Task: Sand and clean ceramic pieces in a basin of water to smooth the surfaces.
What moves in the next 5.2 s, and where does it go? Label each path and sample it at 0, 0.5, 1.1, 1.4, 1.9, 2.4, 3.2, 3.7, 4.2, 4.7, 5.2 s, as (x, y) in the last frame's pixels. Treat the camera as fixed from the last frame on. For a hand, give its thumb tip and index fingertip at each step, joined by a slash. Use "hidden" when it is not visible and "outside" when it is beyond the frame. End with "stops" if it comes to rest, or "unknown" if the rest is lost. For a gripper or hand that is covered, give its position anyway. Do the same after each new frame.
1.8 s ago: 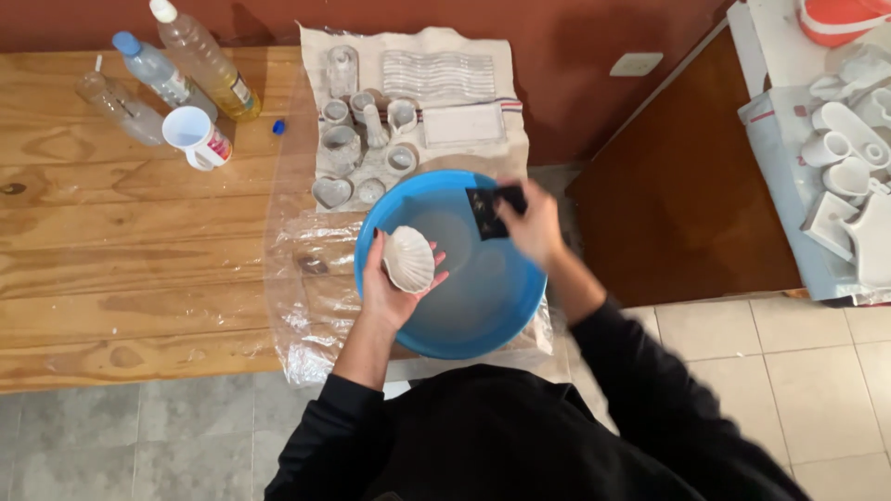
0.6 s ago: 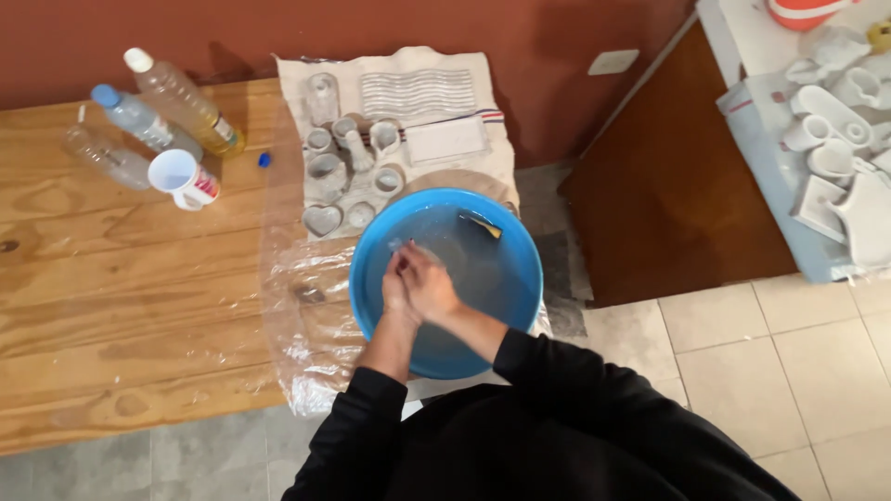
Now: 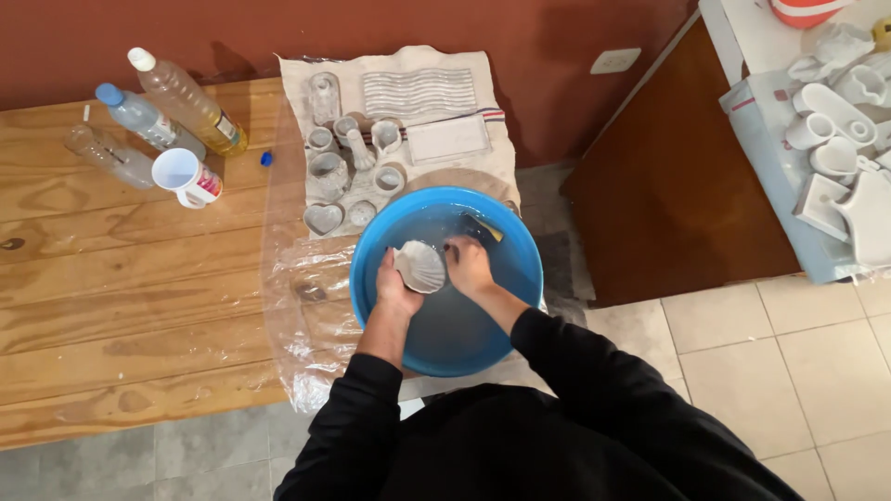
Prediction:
white shell-shaped ceramic dish: (419, 267) (428, 261) (427, 268) (443, 257) (428, 287) (430, 267) (460, 165) stops
black sandpaper with yellow backing: (482, 227) (482, 227) (482, 227) (482, 227) (482, 227) (482, 227) (482, 227) (468, 213) (460, 201) (485, 238) (475, 259)
left hand: (389, 249)/(415, 240) (393, 247)/(414, 244) (417, 243)/(424, 242) (425, 255)/(425, 246) (419, 273)/(417, 265) (442, 299)/(450, 285) (393, 306)/(394, 297) (428, 288)/(434, 278) (468, 273)/(467, 273) (426, 263)/(427, 260) (410, 268)/(423, 264)
right hand: (449, 248)/(445, 241) (428, 296)/(419, 281) (437, 280)/(424, 268) (459, 227)/(451, 225) (440, 276)/(441, 263) (449, 263)/(450, 267) (473, 169)/(480, 167) (467, 231)/(467, 213) (477, 211)/(474, 201) (508, 240)/(511, 219) (495, 262)/(490, 253)

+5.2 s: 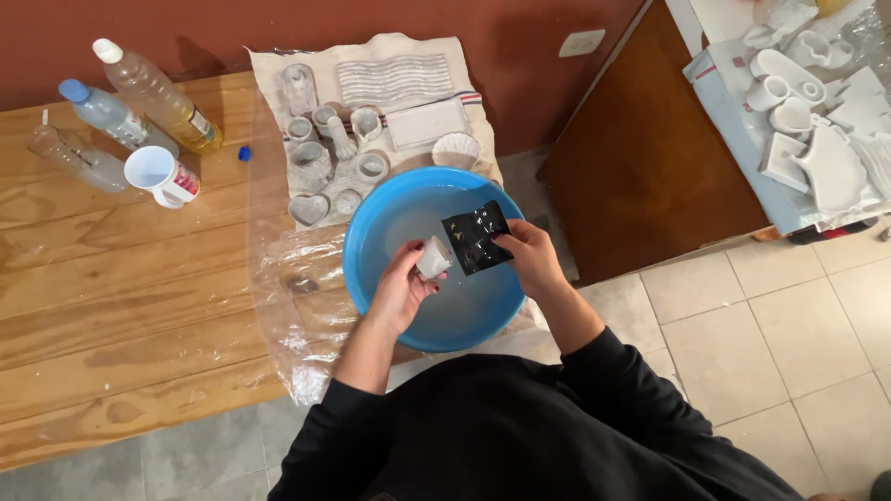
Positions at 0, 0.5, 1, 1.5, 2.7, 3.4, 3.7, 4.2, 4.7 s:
black sandpaper with yellow backing: (477, 237) (466, 239) (455, 241) (441, 235) (448, 251) (442, 247) (443, 243) (454, 254) (448, 257)
small white ceramic cup: (433, 257) (421, 253) (440, 254) (437, 248) (434, 244) (427, 240) (425, 241) (429, 240) (425, 232)
left hand: (416, 247)/(428, 243) (405, 238)/(414, 233) (423, 237)/(427, 245) (412, 222)/(433, 226) (413, 225)/(433, 232) (405, 224)/(429, 229) (404, 230)/(428, 236) (408, 231)/(431, 231) (404, 221)/(412, 215)
right hand: (498, 237)/(492, 230) (490, 244)/(479, 220) (465, 237)/(450, 232) (467, 257)/(445, 231) (468, 257)/(456, 231) (469, 264)/(454, 235) (472, 262)/(457, 233) (470, 253)/(455, 234) (465, 259)/(460, 257)

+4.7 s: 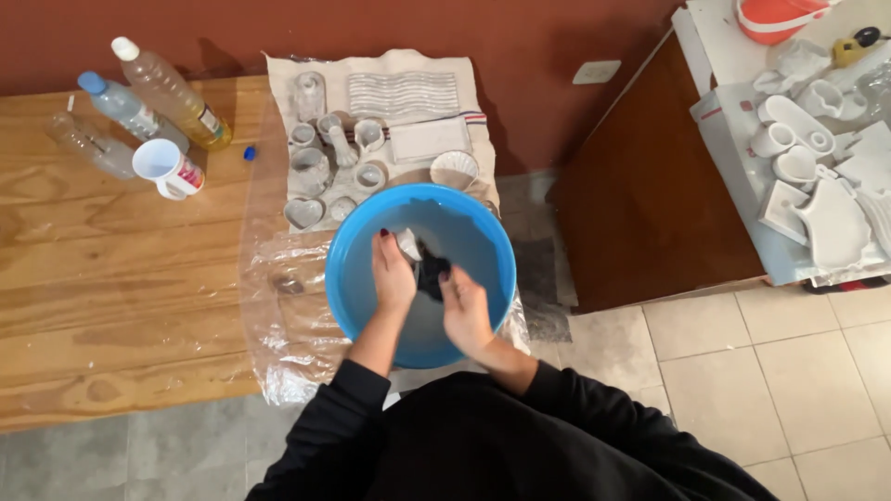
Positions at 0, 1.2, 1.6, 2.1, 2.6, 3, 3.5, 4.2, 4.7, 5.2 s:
small white ceramic cup: (406, 246) (415, 254) (412, 250) (417, 249) (418, 250) (416, 248) (416, 249) (417, 264) hidden hidden
left hand: (385, 234)/(396, 229) (391, 244)/(415, 256) (390, 239)/(414, 242) (393, 235)/(410, 237) (395, 236)/(412, 236) (397, 237)/(413, 242) (398, 238)/(414, 241) (399, 245)/(420, 250) (407, 244)/(429, 244) (404, 241)/(428, 245)
right hand: (444, 276)/(440, 274) (443, 266)/(432, 243) (446, 280)/(437, 254) (439, 265)/(433, 248) (441, 271)/(432, 247) (442, 273)/(434, 248) (444, 280)/(433, 253) (435, 272)/(419, 244) (458, 289)/(427, 258) (454, 293)/(425, 264)

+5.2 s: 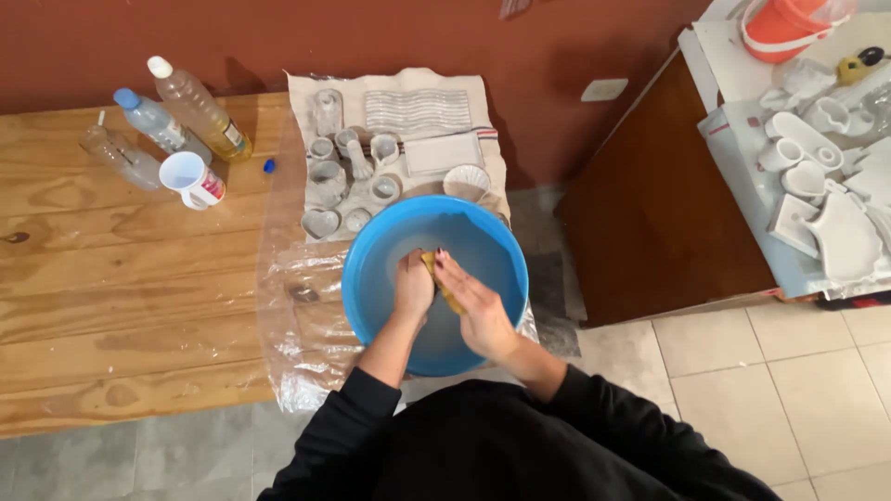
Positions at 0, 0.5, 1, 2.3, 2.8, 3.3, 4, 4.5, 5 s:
black sandpaper with yellow backing: (440, 280) (448, 283) (476, 251) (450, 267) (456, 288) (457, 277) (462, 278) (447, 286) (461, 285)
right hand: (466, 297)/(439, 267) (470, 303)/(438, 272) (490, 268)/(475, 240) (466, 278)/(443, 248) (464, 285)/(438, 255) (464, 288)/(449, 263) (468, 303)/(437, 280) (457, 290)/(425, 265) (468, 286)/(443, 261)

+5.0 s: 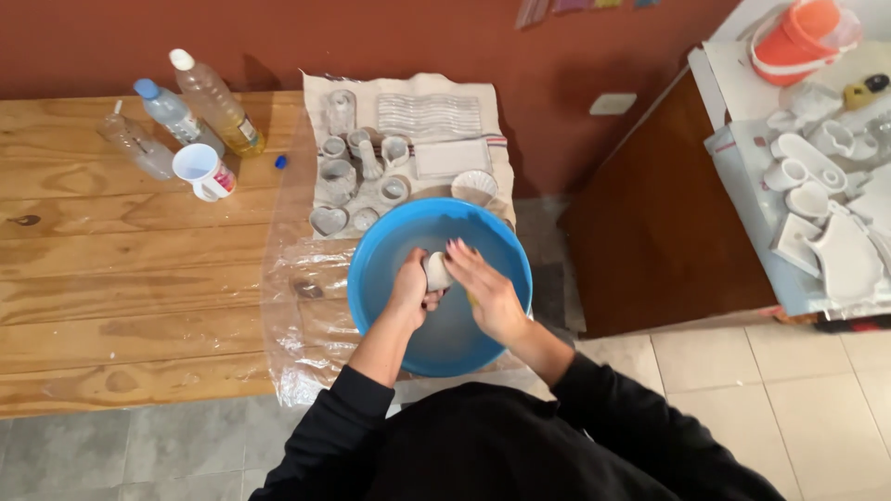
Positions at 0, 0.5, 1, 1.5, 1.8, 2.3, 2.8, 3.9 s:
black sandpaper with yellow backing: (466, 287) (458, 284) (457, 274) (467, 282) (467, 279) (455, 271) stops
right hand: (473, 289)/(449, 262) (469, 297)/(444, 278) (458, 276)/(437, 250) (477, 291)/(460, 265) (474, 281)/(457, 255) (468, 283)/(449, 256) (468, 304)/(437, 278) (467, 282)/(450, 253)

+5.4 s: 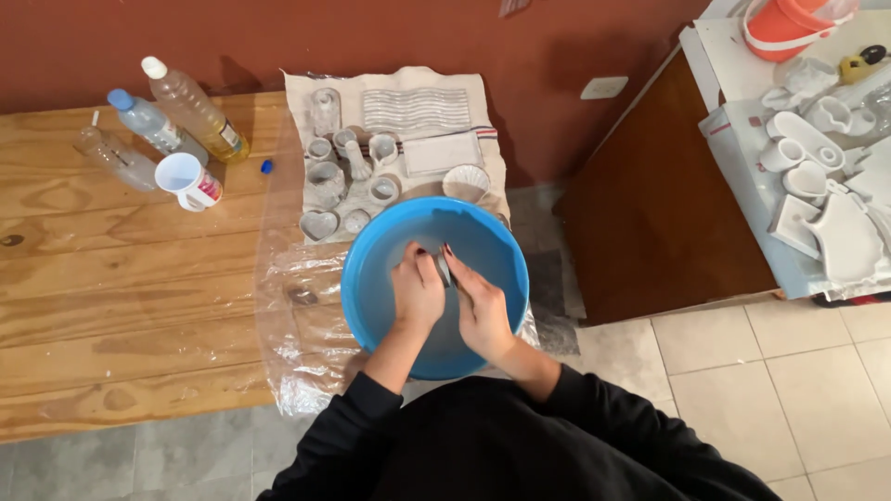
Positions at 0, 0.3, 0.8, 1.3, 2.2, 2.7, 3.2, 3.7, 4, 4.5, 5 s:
black sandpaper with yellow backing: (451, 271) (449, 271) (448, 273) (451, 269) (446, 264) (443, 261) (483, 270) (485, 280) (484, 281) (485, 281) (495, 275)
small white ceramic cup: (440, 270) (437, 267) (434, 262) (439, 260) (420, 256) (426, 265) (436, 265) (440, 260) (434, 264) (433, 261) (433, 251)
left hand: (421, 248)/(431, 251) (419, 246)/(428, 248) (418, 242)/(424, 250) (422, 244)/(429, 245) (403, 236)/(417, 239) (409, 241)/(426, 246) (437, 274)/(430, 248) (432, 260)/(438, 249) (432, 265)/(431, 257) (421, 282)/(431, 246) (433, 270)/(434, 237)
right hand: (462, 286)/(448, 257) (461, 286)/(446, 256) (460, 286)/(444, 255) (461, 282)/(449, 251) (470, 294)/(453, 267) (466, 284)/(438, 249) (493, 275)/(480, 257) (496, 282)/(483, 268) (494, 283)/(481, 270) (495, 281)/(485, 268) (502, 268)/(494, 255)

